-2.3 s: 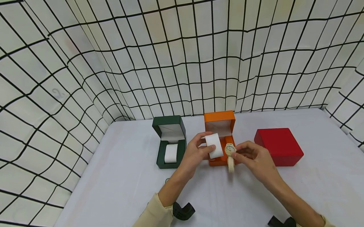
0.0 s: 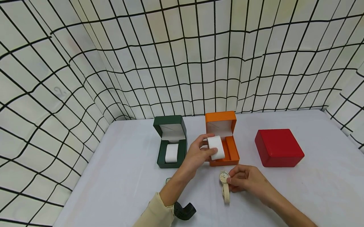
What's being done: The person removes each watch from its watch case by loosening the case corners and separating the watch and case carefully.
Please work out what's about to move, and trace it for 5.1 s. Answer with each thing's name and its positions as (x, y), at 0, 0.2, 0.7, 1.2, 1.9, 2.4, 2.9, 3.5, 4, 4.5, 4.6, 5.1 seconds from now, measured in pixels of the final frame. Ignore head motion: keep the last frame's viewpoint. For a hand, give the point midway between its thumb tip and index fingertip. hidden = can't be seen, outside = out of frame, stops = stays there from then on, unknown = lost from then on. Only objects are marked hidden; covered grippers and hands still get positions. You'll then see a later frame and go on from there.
white watch cushion: (216, 147) (217, 147) (217, 148) (217, 148) (219, 148) (220, 147) (221, 147) (225, 146) stops
right hand: (219, 177) (219, 179) (219, 181) (221, 182) (220, 180) (221, 175) (223, 160) (221, 148) stops

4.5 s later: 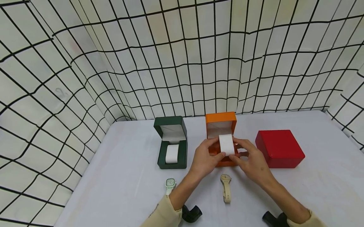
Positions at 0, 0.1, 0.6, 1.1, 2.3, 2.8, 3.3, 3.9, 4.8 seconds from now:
white watch cushion: (226, 144) (226, 145) (225, 147) (224, 147) (223, 148) (223, 149) stops

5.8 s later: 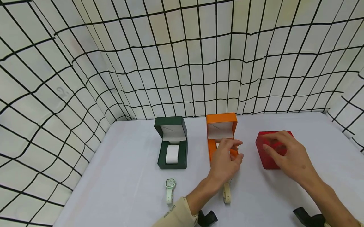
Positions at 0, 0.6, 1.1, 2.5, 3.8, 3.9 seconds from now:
left hand: (235, 149) (245, 155) (249, 158) (256, 161) (262, 159) (263, 158)
right hand: (256, 143) (267, 144) (272, 148) (272, 150) stops

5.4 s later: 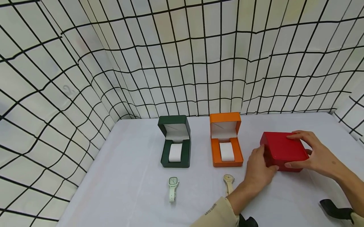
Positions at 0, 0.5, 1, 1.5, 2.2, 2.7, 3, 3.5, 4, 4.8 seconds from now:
red watch box: (284, 150) (284, 150) (284, 148) (283, 146) (283, 144) (282, 142) (282, 140) stops
right hand: (278, 149) (278, 148) (280, 141) (280, 137) (280, 133) (281, 131) (281, 130) (281, 127) (282, 124) (284, 124)

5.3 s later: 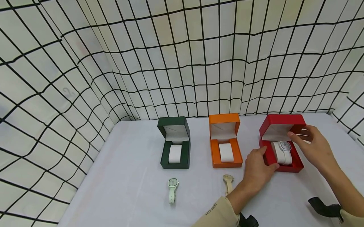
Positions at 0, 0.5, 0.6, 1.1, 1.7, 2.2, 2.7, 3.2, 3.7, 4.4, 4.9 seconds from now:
right hand: (287, 130) (283, 140) (280, 142) (274, 146) (273, 149) (272, 151) (274, 152) (274, 152) (275, 149) stops

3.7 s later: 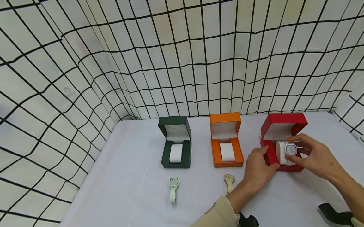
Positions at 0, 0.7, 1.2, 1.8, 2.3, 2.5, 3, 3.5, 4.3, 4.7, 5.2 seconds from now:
white square-faced watch on cushion: (288, 151) (288, 151) (288, 151) (289, 152) (290, 144) (289, 144) (287, 145) (285, 147) (284, 147) stops
left hand: (266, 153) (266, 153) (266, 154) (266, 154) (266, 154) (266, 154) (268, 142) (270, 141) (270, 143) stops
right hand: (277, 149) (277, 147) (278, 149) (279, 151) (282, 141) (281, 141) (278, 140) (277, 142) (274, 147) stops

